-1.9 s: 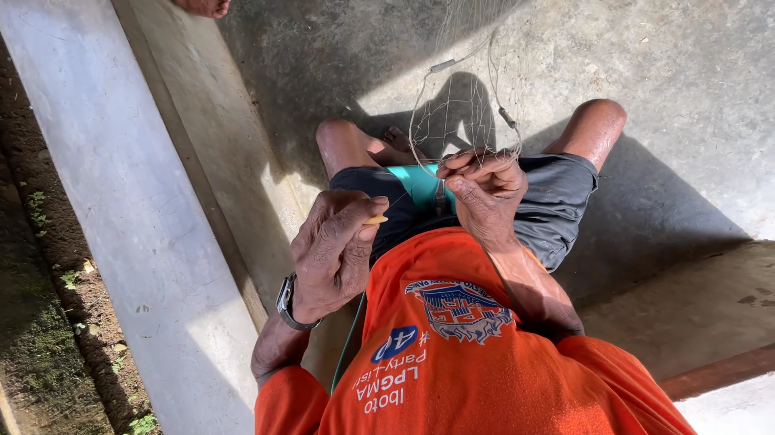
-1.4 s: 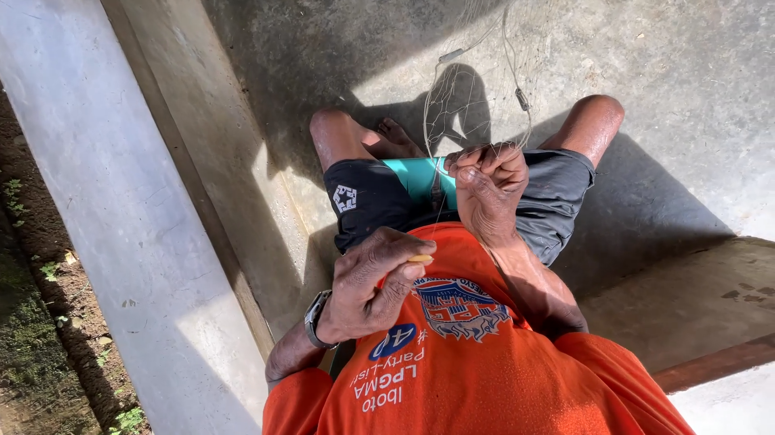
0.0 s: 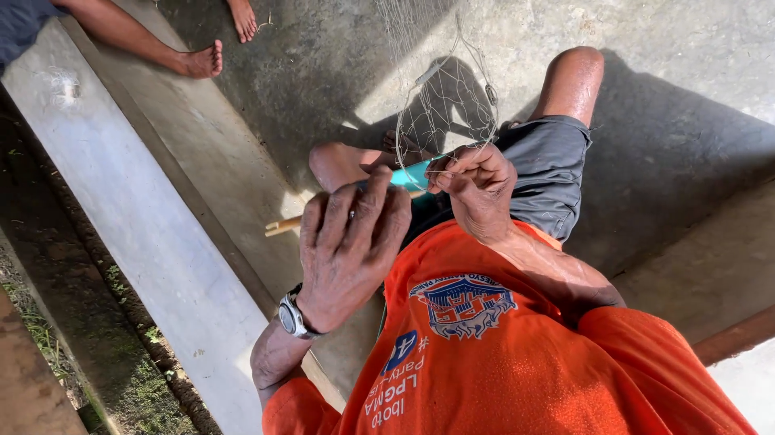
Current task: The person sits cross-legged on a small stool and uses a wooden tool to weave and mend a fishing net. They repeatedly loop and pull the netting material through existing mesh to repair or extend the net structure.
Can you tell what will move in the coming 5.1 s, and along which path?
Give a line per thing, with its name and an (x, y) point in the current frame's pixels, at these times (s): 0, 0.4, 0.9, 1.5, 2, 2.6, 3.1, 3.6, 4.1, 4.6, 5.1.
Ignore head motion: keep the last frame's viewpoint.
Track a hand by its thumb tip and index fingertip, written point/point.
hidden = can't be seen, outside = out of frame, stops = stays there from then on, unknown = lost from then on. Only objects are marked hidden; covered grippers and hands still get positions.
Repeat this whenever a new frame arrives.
wooden netting needle: (339, 213) (359, 184) (455, 247) (469, 327) (437, 349) (474, 375) (481, 387) (491, 385) (478, 381) (365, 274) (346, 183)
fishing net: (443, 97) (431, 100) (420, 103) (429, 112) (424, 99) (416, 97) (428, 95) (432, 99) (433, 100) (442, 94) (429, 98)
left hand: (390, 200)/(403, 195) (386, 185)/(408, 178) (472, 297)/(481, 291) (477, 365)/(483, 343) (435, 433)/(443, 434) (457, 425)/(457, 430) (437, 409)/(473, 418) (472, 410)/(491, 412) (469, 413)/(479, 411) (433, 263)/(425, 272) (386, 181)/(407, 179)
right hand: (439, 176)/(453, 172) (437, 185)/(444, 176) (433, 181)/(442, 177) (440, 186)/(449, 183) (407, 208)/(429, 188) (406, 189)/(417, 179) (411, 182)/(422, 174) (412, 177)/(425, 171) (420, 191)/(441, 174) (456, 172)/(458, 173) (455, 174)/(449, 175)

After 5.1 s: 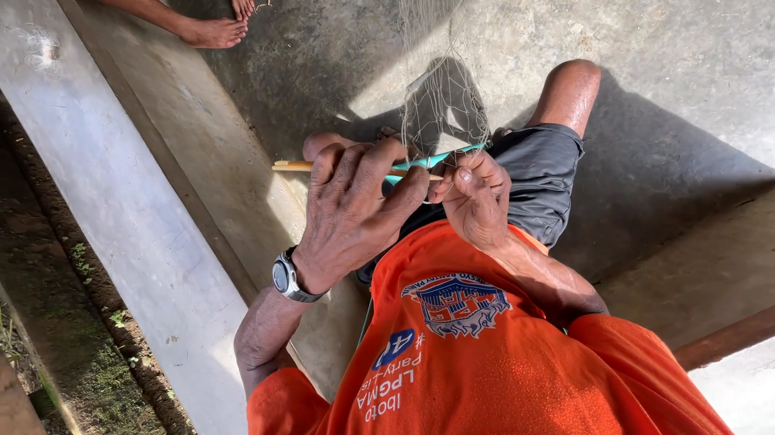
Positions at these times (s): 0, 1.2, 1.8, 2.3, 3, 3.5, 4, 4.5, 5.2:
wooden netting needle: (357, 172) (443, 344) (425, 366) (395, 275) (391, 190) (429, 351) (431, 363) (412, 367) (446, 331)
fishing net: (441, 94) (412, 108) (453, 100) (463, 99) (437, 102) (441, 102) (435, 103) (441, 103) (458, 108)
left hand: (399, 173)/(420, 172) (447, 351)/(444, 349) (427, 373)/(424, 374) (446, 279)/(445, 276) (424, 199)/(437, 187) (448, 383)/(457, 385) (444, 378)/(438, 378) (414, 373)/(418, 370) (467, 343)/(476, 337)
right hand: (460, 173)/(454, 174) (417, 163)/(421, 171) (442, 184)/(456, 173) (459, 181)/(458, 176) (448, 184)/(444, 185) (453, 171)/(448, 166) (426, 190)/(441, 174) (440, 176)/(440, 178) (464, 186)/(457, 186)

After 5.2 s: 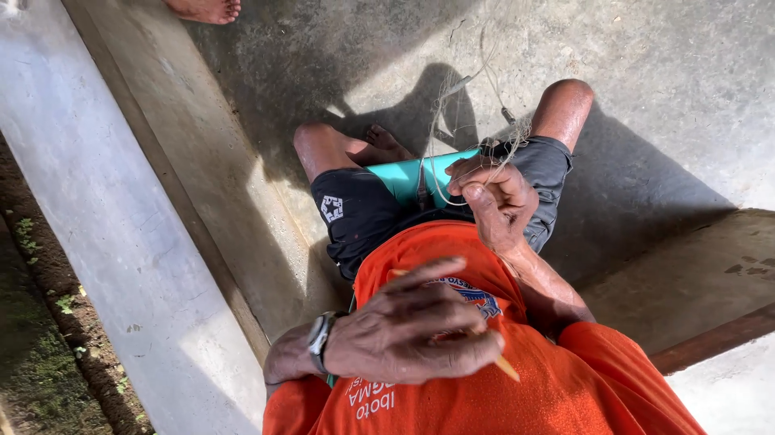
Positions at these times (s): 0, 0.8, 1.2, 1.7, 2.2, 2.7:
wooden netting needle: (458, 326) (333, 203) (373, 199) (432, 285) (389, 382) (386, 396)
fishing net: (475, 106) (441, 116) (431, 111) (434, 102) (424, 105) (417, 100)
left hand: (477, 339)/(489, 333) (362, 194)/(386, 184) (387, 203)/(410, 201) (436, 312)/(449, 323) (391, 423)/(400, 412) (375, 407)/(391, 404)
right hand: (472, 185)/(466, 184) (438, 198)/(433, 202) (440, 199)/(431, 202) (432, 184)/(428, 185) (420, 180)/(421, 177) (414, 157)/(417, 164)

